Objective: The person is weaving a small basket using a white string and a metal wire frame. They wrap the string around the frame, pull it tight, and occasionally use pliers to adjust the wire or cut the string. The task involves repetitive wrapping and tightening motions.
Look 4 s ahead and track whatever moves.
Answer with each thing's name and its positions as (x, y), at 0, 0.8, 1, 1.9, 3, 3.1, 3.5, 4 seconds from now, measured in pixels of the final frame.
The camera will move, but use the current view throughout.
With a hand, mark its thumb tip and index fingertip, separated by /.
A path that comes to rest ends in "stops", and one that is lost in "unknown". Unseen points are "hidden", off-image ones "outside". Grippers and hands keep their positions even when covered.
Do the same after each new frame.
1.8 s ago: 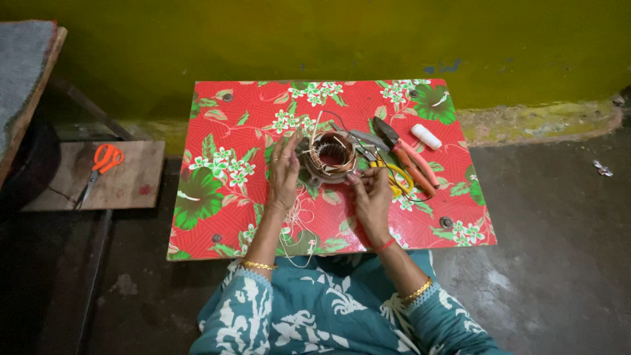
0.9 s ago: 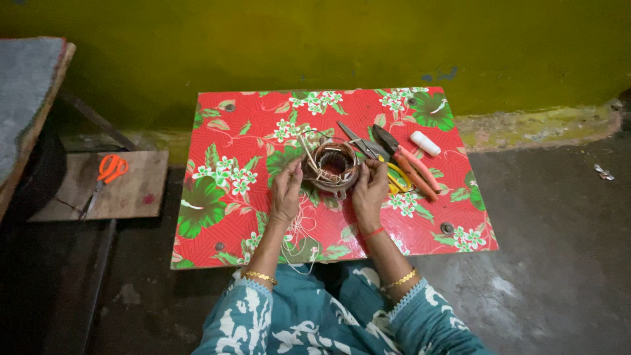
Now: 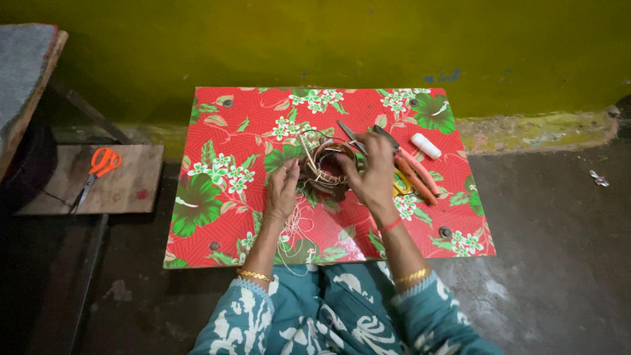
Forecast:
left hand: (296, 164)/(303, 157) (297, 165)/(301, 159) (297, 165)/(301, 159) (294, 162)/(298, 154) (323, 163)/(302, 121) (315, 163)/(303, 127) (313, 156)/(311, 138) (329, 159)/(323, 142)
right hand: (341, 157)/(359, 138) (339, 150)/(340, 141) (338, 147)/(339, 135) (376, 150)/(378, 143) (362, 163)/(367, 156) stops

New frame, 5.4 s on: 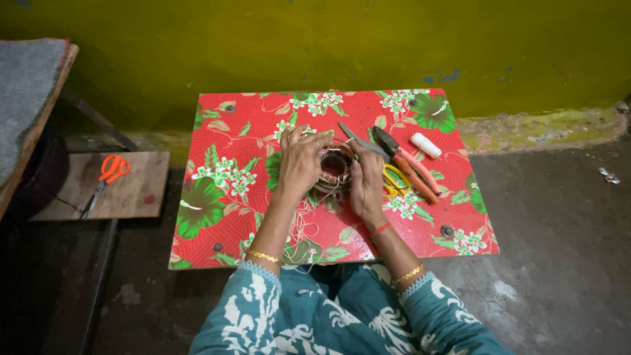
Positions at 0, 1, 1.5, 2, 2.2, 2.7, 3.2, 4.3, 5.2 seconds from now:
left hand: (320, 149)/(331, 138) (320, 148)/(333, 140) (318, 146)/(330, 140) (328, 196)/(314, 185) (336, 203)/(324, 195) (328, 189)/(323, 178) (329, 188)/(332, 175) (304, 175)/(295, 161) (303, 166)/(304, 157)
right hand: (355, 161)/(353, 142) (354, 157)/(346, 144) (355, 158)/(346, 143) (361, 183)/(363, 175) (355, 183)/(360, 176) (340, 191)/(344, 183) (343, 190)/(345, 182) (341, 189)/(345, 187) (341, 188)/(344, 187)

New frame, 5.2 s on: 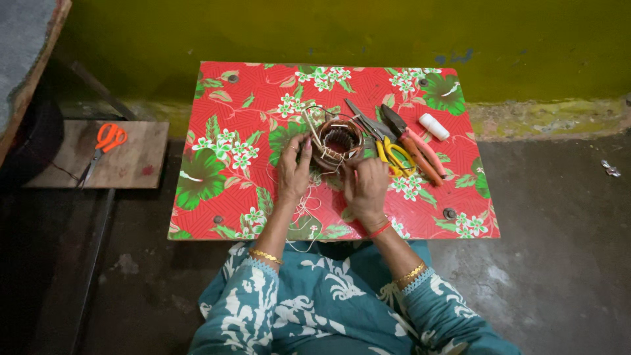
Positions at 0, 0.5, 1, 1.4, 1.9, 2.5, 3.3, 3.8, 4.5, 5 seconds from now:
white string: (308, 205) (308, 205) (306, 204) (307, 204) (308, 200) (319, 194) (311, 186) (320, 179) (319, 180) (330, 175)
left hand: (308, 142)/(308, 133) (309, 142)/(309, 134) (309, 144)/(309, 134) (311, 145)/(310, 136) (302, 141)/(299, 133) (318, 170)/(322, 170) (278, 163)/(271, 157) (346, 202)/(329, 204) (331, 205)/(326, 201) (351, 191)/(350, 193)
right hand: (346, 166)/(349, 165) (346, 165)/(350, 164) (337, 169)/(342, 167) (337, 173)/(352, 172) (324, 190)/(331, 186) (312, 234)/(318, 223) (341, 245)/(338, 237) (306, 290)/(303, 282) (348, 171)/(355, 176) (348, 260)/(346, 259)

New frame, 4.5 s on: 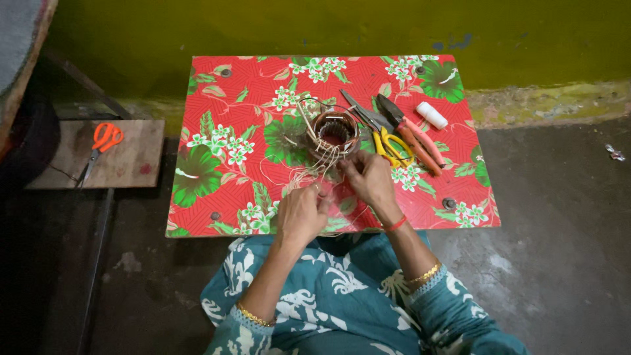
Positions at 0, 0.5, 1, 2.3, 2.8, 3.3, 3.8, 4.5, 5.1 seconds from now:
white string: (315, 174) (326, 168) (325, 176) (322, 164) (324, 163) (332, 160) (332, 158) (335, 160) (332, 166)
left hand: (328, 199)/(323, 195) (347, 184)/(346, 186) (385, 252)/(378, 256) (194, 170)/(199, 177) (348, 183)/(350, 195) (389, 264)/(379, 263) (349, 180)/(348, 187) (354, 220)/(348, 217) (316, 171)/(299, 146)
right hand: (344, 163)/(352, 168) (346, 253)/(344, 252) (340, 167)/(346, 180) (374, 215)/(369, 214) (351, 283)/(351, 283) (341, 175)/(342, 181) (353, 263)/(347, 263) (348, 177)/(347, 184) (365, 179)/(352, 175)

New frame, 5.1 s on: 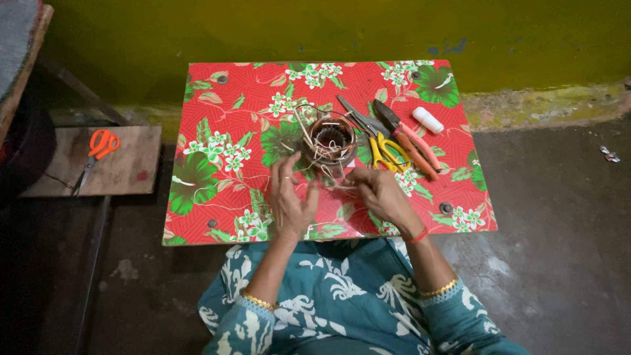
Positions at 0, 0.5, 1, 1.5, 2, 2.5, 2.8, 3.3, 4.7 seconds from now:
white string: (330, 172) (337, 171) (336, 170) (329, 162) (335, 167) (336, 171) (335, 171) (330, 162) (329, 152)
left hand: (315, 177)/(297, 153) (335, 134)/(321, 134) (321, 117)/(315, 123) (292, 99)/(288, 113) (326, 159)/(333, 149) (339, 140)/(321, 144) (336, 149)/(320, 134) (321, 123)/(315, 126) (319, 104)/(320, 120)
right hand: (363, 185)/(351, 181) (355, 187)/(345, 184) (355, 182)/(348, 180) (355, 206)/(355, 203) (368, 210)/(358, 214) (362, 174)/(353, 172) (359, 173)/(351, 172) (360, 175)/(351, 174) (358, 168)/(362, 161)

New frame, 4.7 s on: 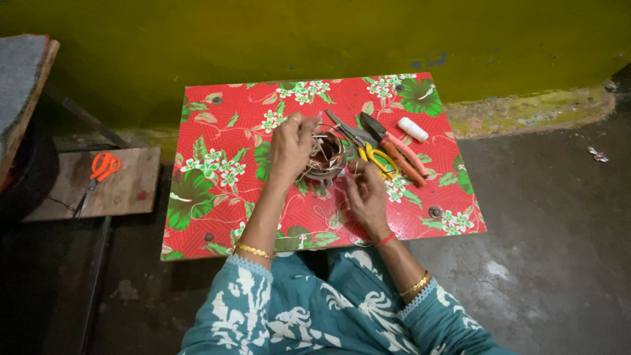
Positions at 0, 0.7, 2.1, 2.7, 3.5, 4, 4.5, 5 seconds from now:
white string: (320, 163) (315, 164) (329, 155) (325, 156) (329, 161) (338, 164) (342, 178) (326, 182)
left hand: (309, 118)/(310, 133) (291, 140)/(314, 136) (320, 166)/(314, 150) (321, 169)/(317, 152) (326, 168)/(324, 153) (323, 174)/(310, 145) (316, 172)/(315, 157) (302, 187)/(302, 176)
right hand: (349, 176)/(352, 169) (340, 167)/(346, 148) (354, 153)/(355, 140) (331, 164)/(333, 160) (339, 165)/(344, 160) (377, 144)/(378, 146) (427, 120)/(411, 123) (462, 67)/(447, 69)

